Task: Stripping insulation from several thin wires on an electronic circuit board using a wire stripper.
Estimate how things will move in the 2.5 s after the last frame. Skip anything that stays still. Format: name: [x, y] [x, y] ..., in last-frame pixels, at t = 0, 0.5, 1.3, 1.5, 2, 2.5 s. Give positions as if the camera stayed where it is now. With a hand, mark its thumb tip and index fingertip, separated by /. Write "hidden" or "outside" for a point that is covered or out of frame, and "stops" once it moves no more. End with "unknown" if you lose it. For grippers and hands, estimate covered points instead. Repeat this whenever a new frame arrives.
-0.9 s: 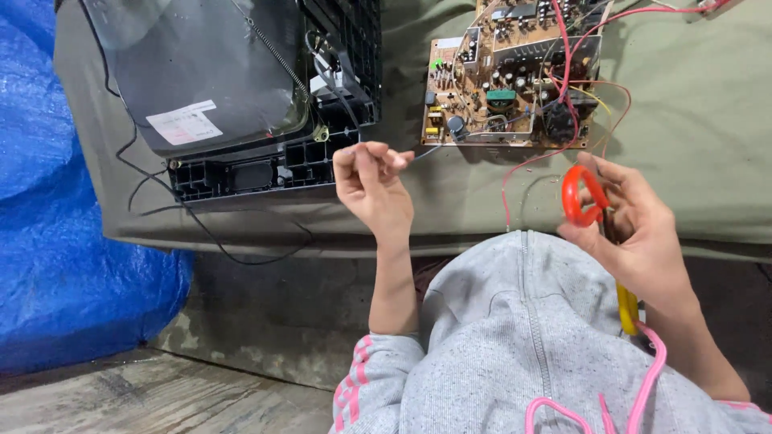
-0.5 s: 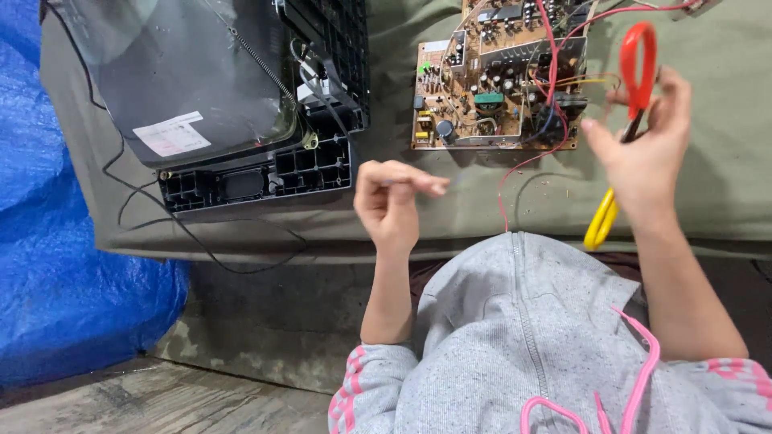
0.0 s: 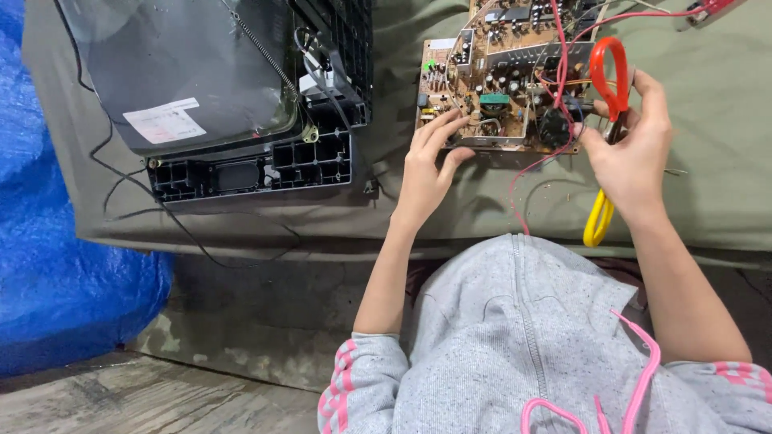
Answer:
scissors with red and yellow handles: [613, 135] [627, 133] [642, 147] [659, 163] [647, 245] [549, 199]
brown circuit board with wires: [504, 80] [503, 88] [505, 120] [490, 123] stops
thin blue wire: [563, 185] [563, 185] [563, 185] [563, 185] [563, 185] [499, 204]
left hand: [467, 149]/[468, 120] [444, 147]/[465, 125] [530, 208]/[544, 199] [481, 185]/[487, 182] [463, 210]/[464, 208] [496, 227]/[484, 203]
right hand: [577, 126]/[622, 72] [599, 118]/[633, 65] [597, 138]/[618, 83] [619, 143]/[643, 93] [594, 217]/[614, 175] [510, 195]/[523, 142]

